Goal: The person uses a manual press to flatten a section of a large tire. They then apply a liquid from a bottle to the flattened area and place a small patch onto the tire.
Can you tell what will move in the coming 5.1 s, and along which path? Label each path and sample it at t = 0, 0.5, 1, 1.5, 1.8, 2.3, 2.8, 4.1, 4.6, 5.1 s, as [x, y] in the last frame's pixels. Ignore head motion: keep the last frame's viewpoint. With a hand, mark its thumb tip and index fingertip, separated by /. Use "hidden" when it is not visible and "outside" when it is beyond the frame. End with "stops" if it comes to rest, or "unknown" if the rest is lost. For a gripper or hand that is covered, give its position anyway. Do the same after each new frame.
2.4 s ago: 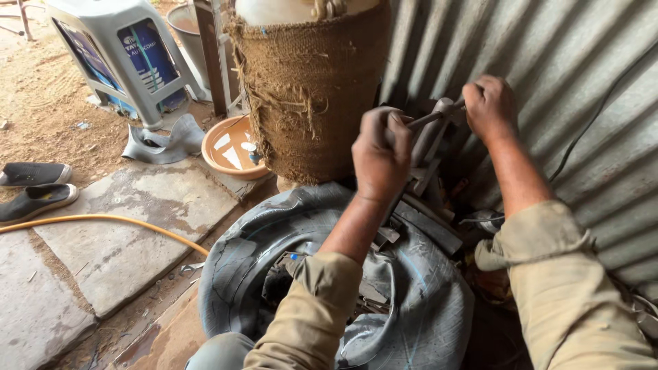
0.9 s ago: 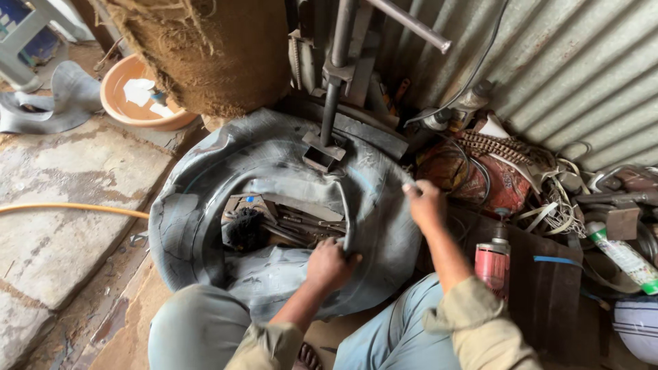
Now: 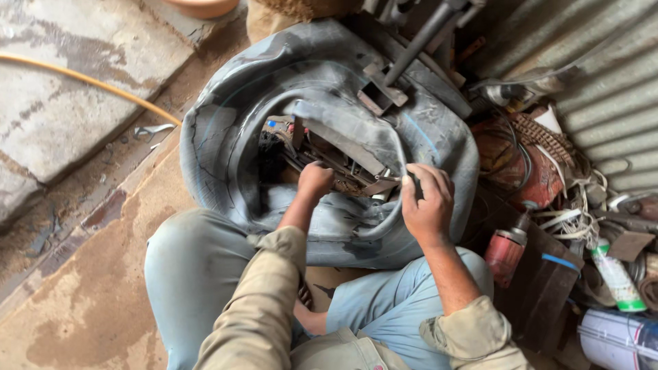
large grey tire inner tube: [432, 164] [421, 160] [425, 147] [456, 156] [446, 178] [443, 186] [447, 186] [432, 181] [427, 188] [425, 194]
rounded rusty metal plate: hidden hidden hidden hidden [328, 188] [403, 125] [403, 116] stops
left hand: [330, 173]/[332, 173] [361, 173]/[359, 171] [375, 165]/[372, 169] [365, 169]/[362, 179] [317, 188]/[311, 209] [378, 137]/[374, 150] [384, 129]/[379, 146] [365, 179]/[364, 177] [377, 173]/[375, 172] [375, 172]/[371, 173]
right hand: [412, 177]/[412, 171] [365, 200]/[364, 194] [365, 195]/[365, 189] [395, 155]/[397, 144] [373, 155]/[377, 131] [365, 172]/[382, 148] [385, 181]/[388, 166] [337, 240]/[345, 235] [325, 243]/[332, 233] [331, 237]/[338, 233]

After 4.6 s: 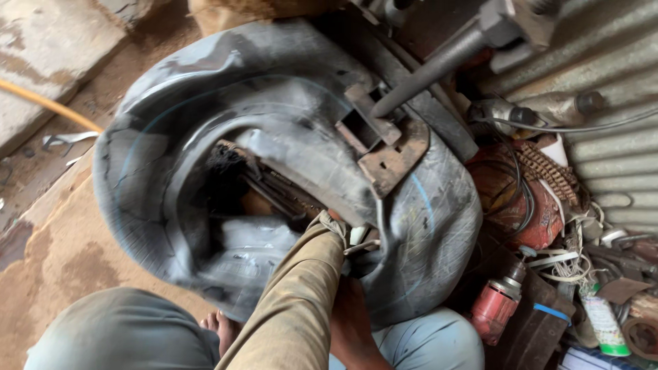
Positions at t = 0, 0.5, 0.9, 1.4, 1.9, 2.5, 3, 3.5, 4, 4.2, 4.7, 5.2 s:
large grey tire inner tube: [427, 236] [423, 241] [421, 238] [420, 232] [427, 234] [455, 258] stops
dark rectangular metal plate: hidden hidden hidden [285, 202] [325, 74] [345, 87] [348, 79] [354, 94] stops
grey plastic bottle with label: [496, 113] [496, 113] [496, 113] [496, 113] [496, 113] [496, 113] [500, 106] [535, 121] [626, 318] outside [338, 343] [304, 289]
black bottle cap: [522, 117] [522, 117] [522, 117] [522, 117] [522, 117] [522, 117] [554, 115] [597, 112] outside outside outside [347, 342]
left hand: [364, 191]/[362, 187] [362, 191]/[358, 189] [338, 202]/[330, 201] [263, 195]/[247, 209] [310, 84]/[299, 89] [328, 103]/[326, 69] [328, 90]/[299, 66] [322, 99]/[295, 76] [348, 167]/[325, 140] outside/[487, 330] outside/[354, 307] [316, 320]/[309, 257]
right hand: [307, 312]/[315, 298] [313, 306]/[322, 298] [322, 301]/[334, 288] [320, 309]/[330, 296] [322, 315]/[333, 304] [428, 301]/[415, 300] [520, 98]/[543, 103] [575, 103]/[598, 119] outside [605, 351]/[626, 337] outside [346, 340]/[343, 301]

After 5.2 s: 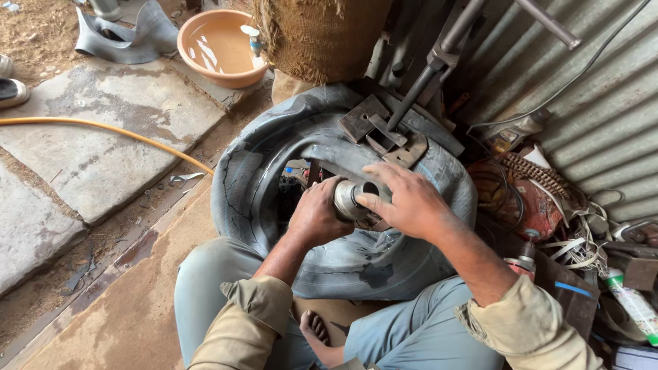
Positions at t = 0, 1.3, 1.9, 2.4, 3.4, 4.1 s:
grey plastic bottle with label: [341, 201] [336, 201] [328, 185] [330, 174] [325, 160] [324, 156]
black bottle cap: [367, 194] [377, 198] [392, 211] [392, 211] [387, 208] [386, 206]
left hand: [349, 227]/[344, 180] [350, 222]/[350, 179] [352, 205]/[353, 163] [348, 194]/[358, 157] [338, 188]/[362, 157] [336, 191]/[362, 157]
right hand: [367, 200]/[364, 180] [377, 213]/[376, 185] [384, 229]/[389, 202] [381, 228]/[385, 204] [375, 227]/[380, 202] [374, 225]/[379, 201]

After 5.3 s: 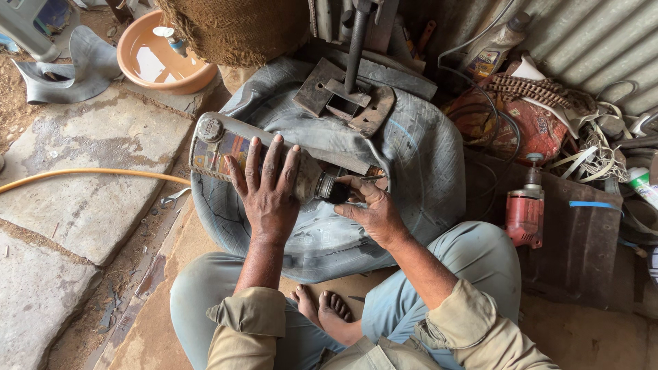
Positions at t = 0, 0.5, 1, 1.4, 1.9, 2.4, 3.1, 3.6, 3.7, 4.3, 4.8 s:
grey plastic bottle with label: [255, 156] [254, 156] [254, 157] [255, 156] [267, 175] [271, 178] [279, 182] [281, 180] stops
black bottle cap: [339, 191] [338, 191] [338, 192] [338, 191] [334, 183] [358, 115] [337, 99] [335, 98] [339, 97] [363, 79] [359, 82]
left hand: [287, 186]/[297, 147] [288, 187]/[297, 147] [290, 186]/[297, 147] [288, 186]/[296, 146] [298, 184]/[274, 147] [298, 179]/[257, 153] [303, 188]/[268, 160] [305, 192]/[271, 160] stops
right hand: [336, 212]/[336, 183] [335, 211]/[335, 184] [335, 211]/[335, 184] [335, 212]/[335, 183] [332, 202]/[330, 173] [355, 131]/[360, 105] [334, 110]/[337, 93] [333, 108]/[338, 91] [336, 108]/[340, 90] [359, 91]/[363, 71] [353, 92]/[355, 72]

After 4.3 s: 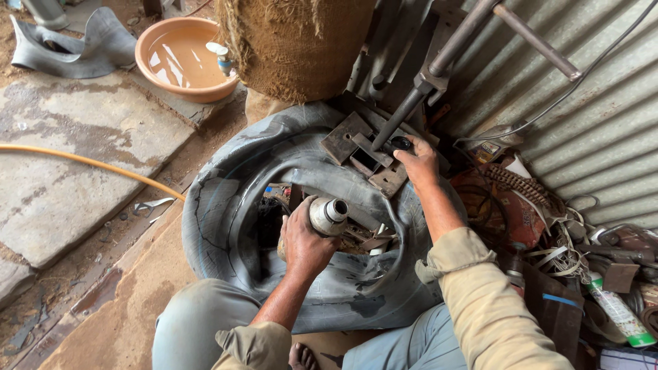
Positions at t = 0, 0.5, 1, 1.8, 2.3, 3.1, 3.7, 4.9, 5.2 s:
black bottle cap: [401, 144] [396, 145] [397, 145] [403, 147] [364, 193] [342, 207] [340, 206] [341, 215] [345, 210]
right hand: [396, 153]/[402, 137] [389, 153]/[394, 136] [388, 152]/[393, 137] [398, 156]/[404, 139] [366, 210]/[367, 182] [354, 216]/[337, 196] [353, 216]/[337, 192] [357, 218]/[332, 209] [344, 226]/[340, 194]

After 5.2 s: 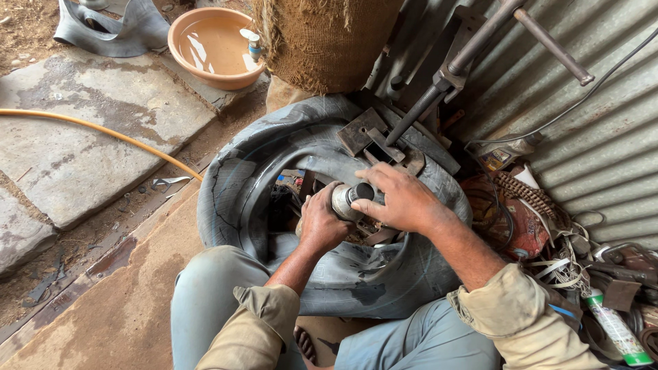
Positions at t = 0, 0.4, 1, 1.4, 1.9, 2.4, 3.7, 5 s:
large grey tire inner tube: [419, 259] [419, 259] [419, 259] [419, 259] [419, 259] [419, 259] [419, 259] [431, 199]
grey plastic bottle with label: [339, 205] [340, 206] [339, 206] [343, 206] [351, 209] [366, 204] [489, 141] [473, 162]
black bottle cap: [362, 193] [365, 197] [362, 197] [362, 201] [373, 208] [399, 199] hidden [486, 163]
left hand: [355, 225]/[339, 184] [358, 227]/[340, 184] [356, 224]/[338, 183] [360, 225]/[341, 185] [365, 234]/[350, 187] [387, 228]/[362, 182] [354, 190]/[341, 184] [310, 266]/[302, 271]
right hand: [360, 208]/[358, 178] [360, 206]/[363, 188] [356, 190]/[358, 164] [372, 191]/[376, 166] [363, 204]/[377, 194] [381, 197]/[398, 199] [502, 138]/[510, 143] [342, 192]/[344, 193]

